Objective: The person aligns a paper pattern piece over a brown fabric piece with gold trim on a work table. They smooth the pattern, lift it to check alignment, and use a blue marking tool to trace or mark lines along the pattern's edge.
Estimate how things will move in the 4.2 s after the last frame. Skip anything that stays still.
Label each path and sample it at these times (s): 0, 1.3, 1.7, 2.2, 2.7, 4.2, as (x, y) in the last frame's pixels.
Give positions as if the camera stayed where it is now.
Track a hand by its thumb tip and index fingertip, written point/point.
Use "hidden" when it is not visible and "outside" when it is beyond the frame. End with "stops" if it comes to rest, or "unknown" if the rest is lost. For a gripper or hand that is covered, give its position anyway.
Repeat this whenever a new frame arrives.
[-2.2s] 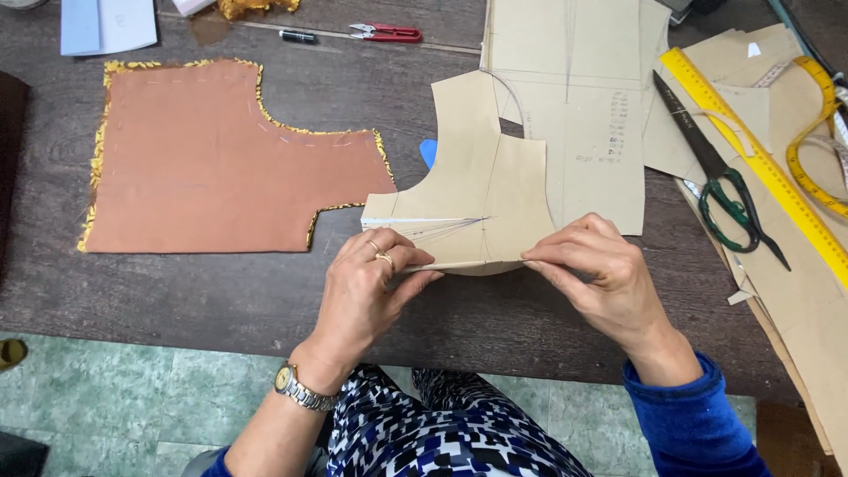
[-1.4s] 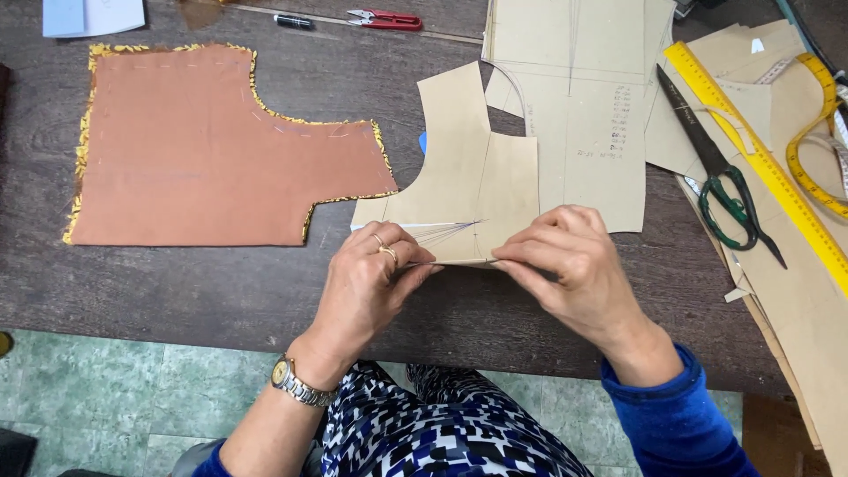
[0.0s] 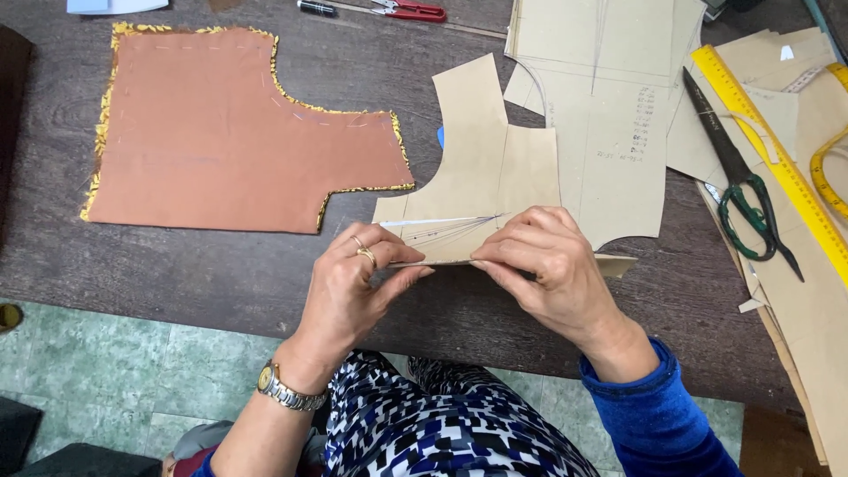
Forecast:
tan paper bodice pattern with taped dart: (482, 193) (484, 193) (481, 196) (472, 200) stops
left hand: (425, 268)/(421, 262) (415, 266)/(393, 247) (421, 266)/(410, 263) (424, 268)/(415, 262) (420, 267)/(402, 242) (419, 264)/(411, 267)
right hand: (476, 259)/(473, 262) (489, 257)/(486, 260) (469, 257)/(463, 258) (449, 260)/(445, 266) (453, 258)/(448, 265) (436, 260)/(429, 267)

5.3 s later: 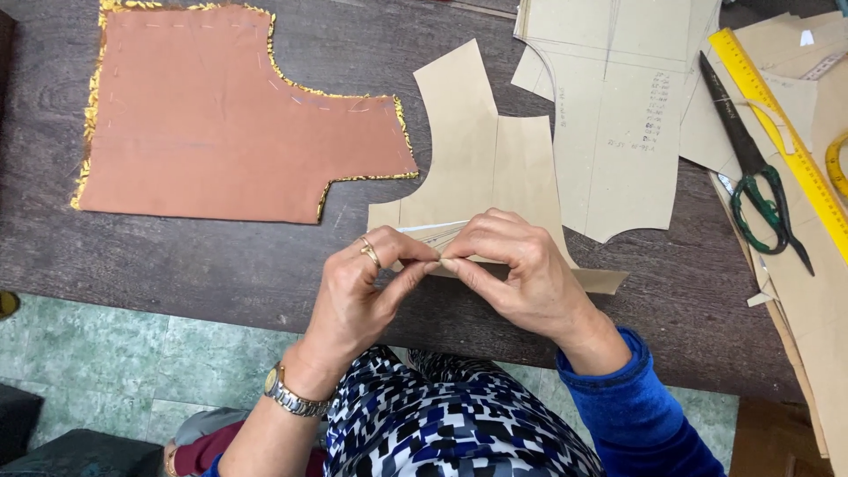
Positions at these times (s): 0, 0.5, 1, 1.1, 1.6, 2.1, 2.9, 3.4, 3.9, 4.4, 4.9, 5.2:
tan paper bodice pattern with taped dart: (474, 191) (478, 195) (509, 186) (508, 177) (498, 180) stops
left hand: (435, 262)/(437, 260) (401, 268)/(409, 257) (409, 258)/(410, 265) (413, 287)/(410, 290) (419, 313)/(438, 289) (475, 338)/(490, 288) (509, 343)/(505, 286) (511, 350)/(500, 293) (411, 334)/(396, 286) (398, 331)/(393, 284) (391, 332)/(394, 286) (411, 319)/(421, 280)
right hand: (445, 261)/(436, 267) (512, 276)/(501, 272) (581, 259)/(564, 250) (581, 301)/(553, 285) (531, 307)/(519, 277) (513, 344)/(495, 287) (571, 324)/(558, 280) (558, 327)/(539, 286) (555, 328)/(538, 286) (471, 338)/(440, 284) (571, 338)/(565, 298) (526, 317)/(513, 286)

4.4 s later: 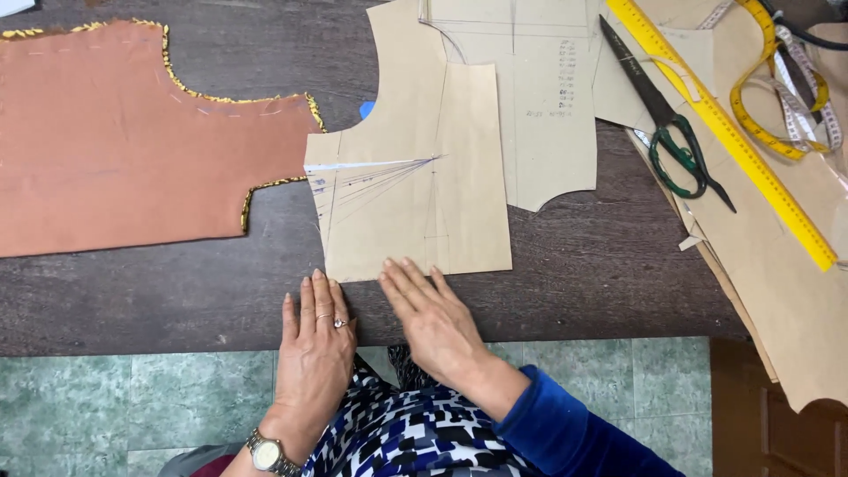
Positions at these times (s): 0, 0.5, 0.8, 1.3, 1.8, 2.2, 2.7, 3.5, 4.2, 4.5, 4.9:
tan paper bodice pattern with taped dart: (423, 162) (424, 162) (423, 163) (430, 159) (430, 160) (432, 161) (431, 160) (429, 170) (414, 189) (429, 132) (157, 165)
left hand: (348, 329)/(335, 282) (341, 331)/(335, 284) (357, 315)/(361, 274) (429, 331)/(400, 261) (432, 336)/(425, 267) (467, 318)/(454, 263) (398, 324)/(393, 279) (342, 324)/(335, 288) (403, 292)/(417, 289) (264, 265)/(289, 223) outside
right hand: (423, 324)/(382, 275) (520, 307)/(510, 270) (473, 294)/(456, 266) (410, 313)/(404, 271) (496, 297)/(495, 259) (504, 283)/(503, 243) (496, 296)/(490, 256) (515, 229)/(529, 216) (510, 271)/(505, 261) (515, 236)/(463, 205) (330, 196)/(333, 173)

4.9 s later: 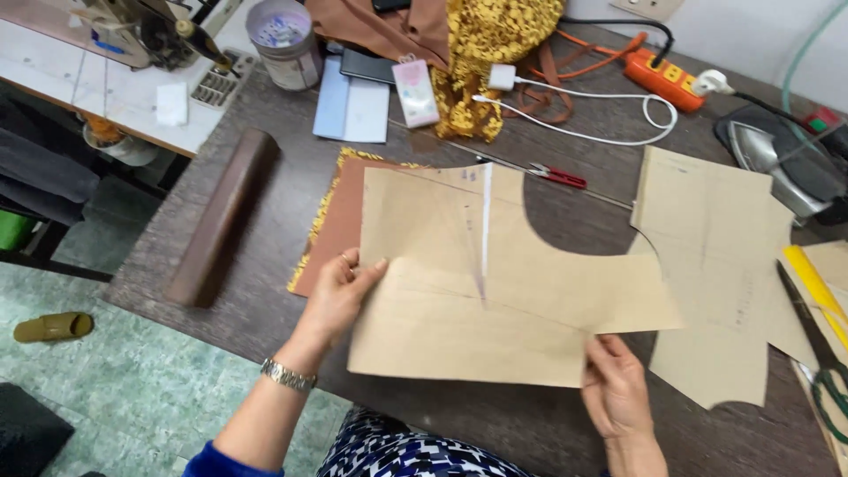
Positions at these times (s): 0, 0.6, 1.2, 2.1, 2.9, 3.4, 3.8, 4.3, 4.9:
tan paper bodice pattern with taped dart: (488, 289) (413, 252) stops
left hand: (384, 263)/(386, 262) (321, 220)/(324, 228) (319, 238)/(319, 241) (325, 232)/(323, 238) stops
right hand: (590, 342)/(586, 322) (488, 293)/(488, 297) (510, 300)/(501, 306) (400, 224)/(409, 197) (399, 221)/(413, 191) (402, 222)/(416, 192) (403, 219)/(419, 190) (402, 220)/(417, 192) (391, 239)/(414, 195)

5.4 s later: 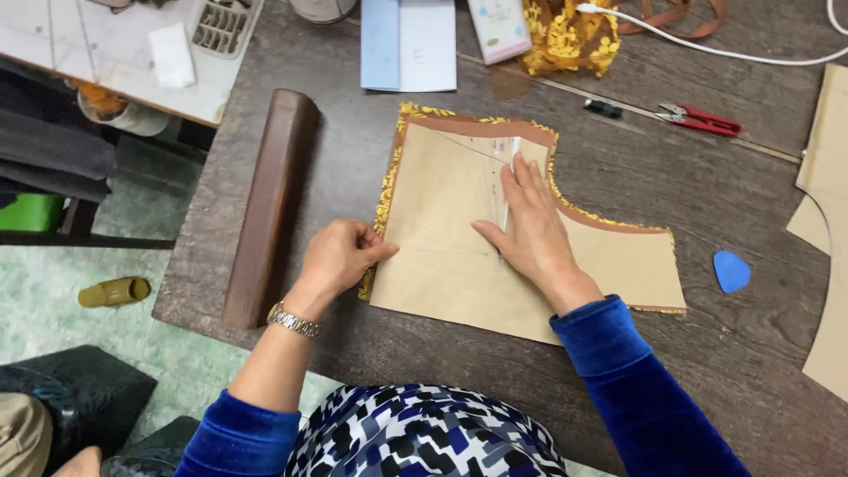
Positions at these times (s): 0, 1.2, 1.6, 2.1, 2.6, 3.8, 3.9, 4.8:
right hand: (474, 227)/(505, 170) (480, 222)/(506, 169) (480, 219)/(507, 172) (493, 234)/(514, 176) (592, 341)/(595, 354) (572, 342)/(577, 347) (573, 341)/(578, 346) (572, 338)/(579, 353)

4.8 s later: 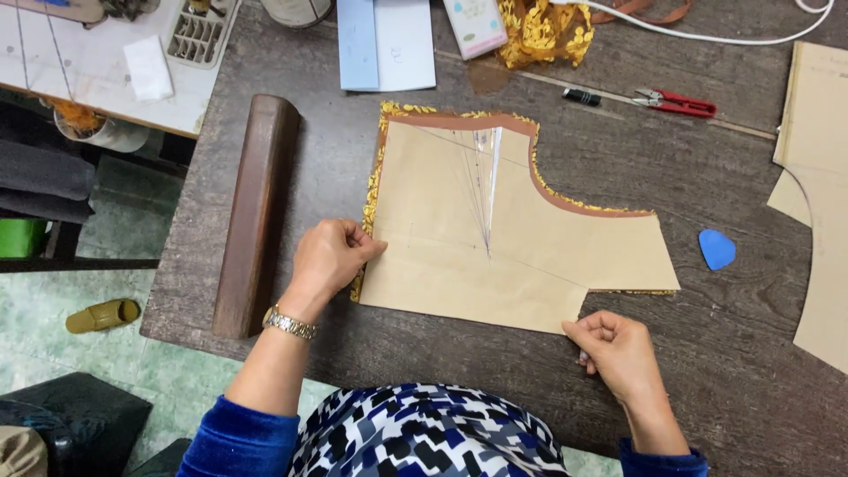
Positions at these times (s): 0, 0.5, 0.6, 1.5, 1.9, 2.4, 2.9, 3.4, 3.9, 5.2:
left hand: (380, 246)/(364, 257) (382, 242)/(362, 254) (383, 243)/(361, 253) (385, 231)/(496, 186) (405, 190)/(495, 184) (402, 197)/(480, 191) (388, 223)/(476, 190) (399, 222)/(406, 206) (380, 275)/(400, 223) (366, 292)/(402, 236)
right hand: (565, 324)/(573, 339) (566, 324)/(574, 340) (564, 324)/(573, 339) (564, 326)/(579, 344) (553, 209)/(549, 201) (490, 166)/(497, 135) (480, 166)/(493, 137) (460, 173)/(490, 129) (451, 181)/(480, 141) (453, 184)/(479, 142)

